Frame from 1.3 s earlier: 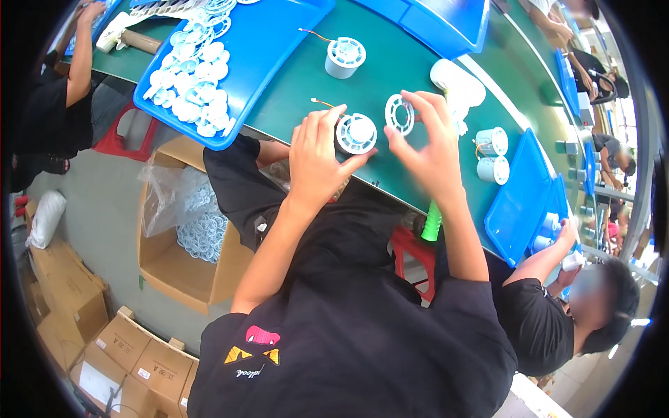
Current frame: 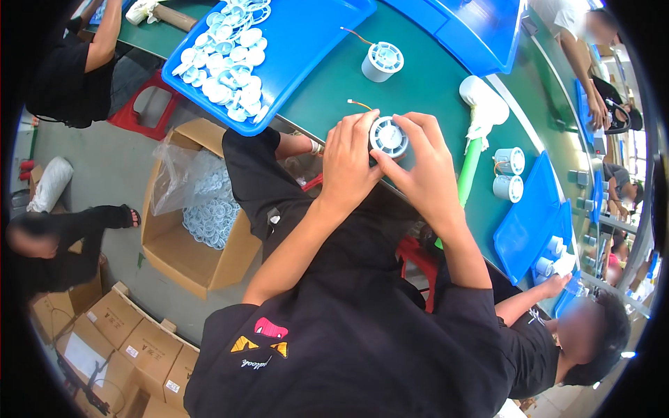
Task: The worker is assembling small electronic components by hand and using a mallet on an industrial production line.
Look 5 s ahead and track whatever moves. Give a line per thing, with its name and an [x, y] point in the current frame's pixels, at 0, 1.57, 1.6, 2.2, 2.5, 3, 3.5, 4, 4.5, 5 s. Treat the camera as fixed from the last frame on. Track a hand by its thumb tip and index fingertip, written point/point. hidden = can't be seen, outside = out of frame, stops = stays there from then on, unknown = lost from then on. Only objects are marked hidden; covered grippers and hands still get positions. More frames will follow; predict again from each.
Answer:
green-handled mallet with white wrapped head: [478, 141] [487, 175] [490, 172] [483, 165] [490, 160] [493, 140] [474, 122] [463, 112] [430, 159] [455, 161]
pale blue cylindrical motor housing with wire: [388, 138] [406, 128] [406, 129] [407, 126] [408, 130] [409, 128] [411, 129] [413, 128] [454, 139] [497, 162]
pale blue slotted plastic ring: [389, 136] [409, 126] [409, 127] [410, 124] [411, 128] [412, 126] [414, 128] [415, 126] [455, 137] [499, 160]
left hand: [388, 154]/[376, 112] [415, 151]/[405, 109] [414, 151]/[404, 109] [414, 153]/[400, 93] [412, 152]/[401, 98] [410, 150]/[400, 99] [408, 150]/[390, 95] [380, 131]/[366, 82] [368, 105]/[353, 71] [397, 84]/[382, 44]
right hand: [380, 156]/[396, 119] [490, 162]/[496, 142] [487, 161]/[490, 145] [467, 169]/[481, 157] [473, 164]/[485, 150] [478, 147]/[493, 128] [465, 134]/[480, 108] [437, 132]/[455, 112] [411, 172]/[437, 140] [440, 176]/[461, 144]

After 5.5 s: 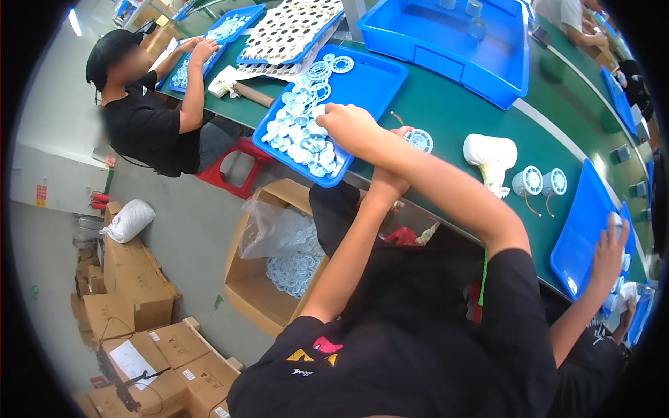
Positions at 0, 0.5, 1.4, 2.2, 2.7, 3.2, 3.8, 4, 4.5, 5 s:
pale blue slotted plastic ring: hidden hidden hidden [428, 97] [442, 123] [439, 129] [416, 142] stops
small white plastic cap: hidden [323, 119] [413, 142] stops
right hand: [334, 131]/[327, 127] [330, 128]/[327, 117] [352, 96]/[350, 85] [436, 87]/[436, 88] [438, 136]/[431, 110] [442, 142]/[438, 114] [409, 159]/[424, 128] [409, 158]/[427, 132] [406, 156]/[432, 135] [406, 155]/[432, 135]

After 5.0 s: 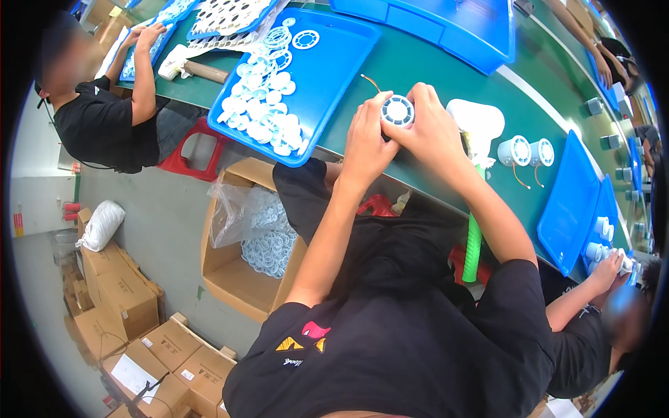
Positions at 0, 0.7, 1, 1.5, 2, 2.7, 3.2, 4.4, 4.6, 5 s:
green-handled mallet with white wrapped head: [478, 157] [478, 160] [496, 140] [469, 127] [476, 122] [458, 117] [462, 112] [447, 113] stops
pale blue cylindrical motor housing with wire: [396, 113] [394, 115] [396, 114] [397, 113] [393, 110] [394, 109] [392, 107] [396, 108] [403, 115] [506, 133]
pale blue slotted plastic ring: [396, 111] [396, 112] [398, 111] [398, 110] [395, 107] [396, 106] [394, 105] [398, 106] [405, 113] [510, 132]
small white plastic cap: [396, 111] [396, 113] [398, 111] [399, 110] [396, 107] [396, 106] [393, 105] [397, 107] [402, 113] [506, 132]
left hand: [404, 130]/[389, 94] [410, 131]/[388, 96] [413, 131]/[389, 95] [408, 130]/[393, 89] [400, 124]/[386, 89] [406, 124]/[388, 87] [403, 121]/[373, 81] [404, 128]/[388, 100] [399, 138]/[393, 100] [407, 133]/[393, 103]
right hand: [383, 123]/[412, 101] [472, 164]/[496, 138] [499, 132]/[494, 112] [472, 104]/[455, 100] [469, 100]/[453, 102] [457, 101]/[444, 103] [459, 94]/[443, 98] [427, 118]/[444, 85] [388, 131]/[403, 96] [485, 138]/[509, 117]

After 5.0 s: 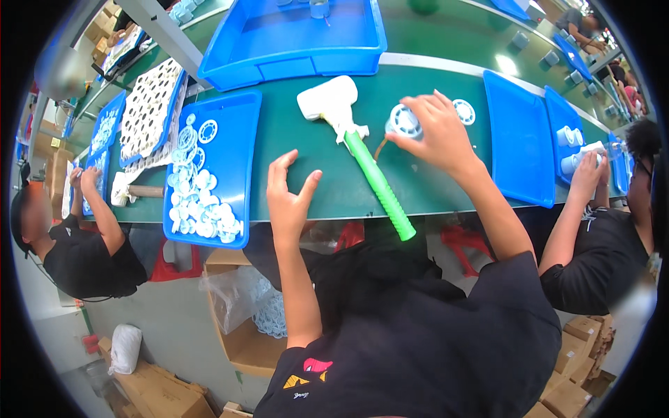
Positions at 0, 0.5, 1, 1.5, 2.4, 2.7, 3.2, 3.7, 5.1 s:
pale blue cylindrical motor housing with wire: [406, 122] [420, 113] stops
pale blue slotted plastic ring: [408, 120] [420, 111] stops
small white plastic cap: [408, 120] [419, 112] hidden hidden hidden hidden hidden [422, 108] [422, 108]
pale blue cylindrical motor housing with wire: hidden outside outside outside outside outside [282, 1] [286, 15] [290, 139]
pale blue cylindrical motor housing with wire: hidden outside outside outside outside outside hidden hidden [313, 139]
pale blue cylindrical motor housing with wire: hidden outside outside outside hidden hidden hidden [325, 26] [291, 189]
pale blue cylindrical motor housing with wire: [319, 8] [319, 8] [319, 8] [315, 8] [308, 5] [305, 3] [299, 9] [302, 27] [342, 172]
left hand: [319, 174]/[295, 153] [314, 178]/[299, 163] [312, 174]/[299, 162] [307, 176]/[297, 167] [311, 188]/[303, 175] [313, 189]/[306, 175] [312, 187]/[306, 176] [306, 174]/[300, 166] [269, 172]/[240, 156]
right hand: [392, 137]/[405, 103] [407, 123]/[424, 95] [394, 109]/[414, 76] [314, 5]/[312, 2] outside outside outside [301, 17]/[293, 13] [336, 169]/[325, 149]

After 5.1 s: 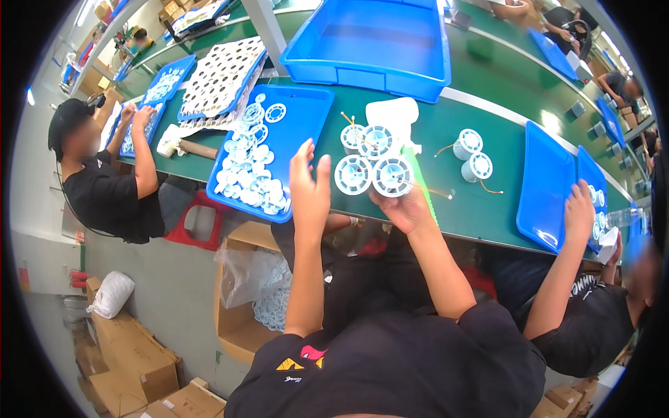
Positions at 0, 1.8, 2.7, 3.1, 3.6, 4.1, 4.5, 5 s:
pale blue cylindrical motor housing with wire: [375, 143] [380, 155] stops
pale blue cylindrical motor housing with wire: [393, 177] [391, 193] stops
left hand: [330, 161]/[306, 140] [344, 193]/[326, 172] [358, 215]/[348, 206] [359, 165]/[364, 148] [366, 163]/[364, 157] [344, 139]/[339, 143] [357, 146]/[351, 127] [360, 149]/[344, 123]
right hand: [390, 172]/[384, 154] [385, 209]/[399, 183] [408, 188]/[402, 164] [386, 176]/[386, 158] [382, 172]/[387, 158] [366, 173]/[363, 140] [357, 136]/[357, 125] [356, 127]/[354, 125]

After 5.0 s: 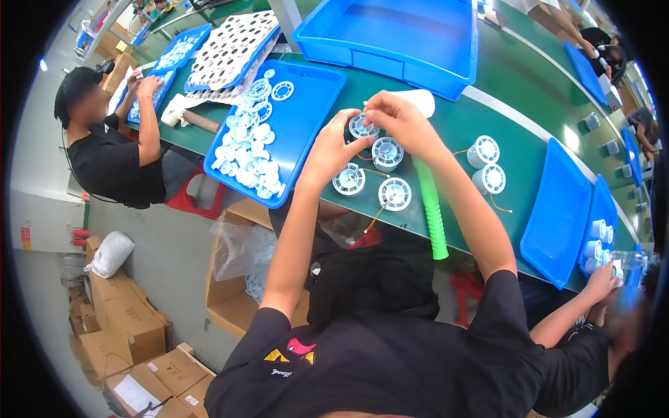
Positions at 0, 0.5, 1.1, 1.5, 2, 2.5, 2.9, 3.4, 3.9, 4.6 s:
green-handled mallet with white wrapped head: [423, 165] [423, 165] [423, 165] [423, 165] [423, 165] [423, 165] [423, 165] [418, 144] [448, 158] [444, 161]
pale blue cylindrical motor housing with wire: [362, 129] [366, 127] [362, 122] [362, 122] [362, 122] [362, 122] [349, 101] stops
pale blue cylindrical motor housing with wire: [387, 154] [387, 154] [387, 154] [387, 154] [387, 154] [388, 134] [373, 110] stops
pale blue cylindrical motor housing with wire: [394, 193] [394, 193] [394, 193] [394, 193] [394, 193] [390, 162] [374, 134] stops
left hand: [370, 139]/[357, 109] [373, 138]/[359, 113] [370, 188]/[347, 156] [376, 196]/[356, 163] [376, 189]/[354, 158] [352, 174]/[333, 155] [363, 175]/[337, 156] [376, 181]/[343, 152] [384, 183]/[359, 156] [384, 187]/[361, 155]
right hand: [368, 115]/[367, 113] [392, 126]/[393, 125] [403, 119]/[403, 109] [301, 136]/[296, 123] [403, 161]/[414, 126] [373, 172]/[406, 141] [367, 154]/[395, 121] [416, 200]/[434, 171] [466, 211]/[474, 196] [269, 183]/[272, 175]

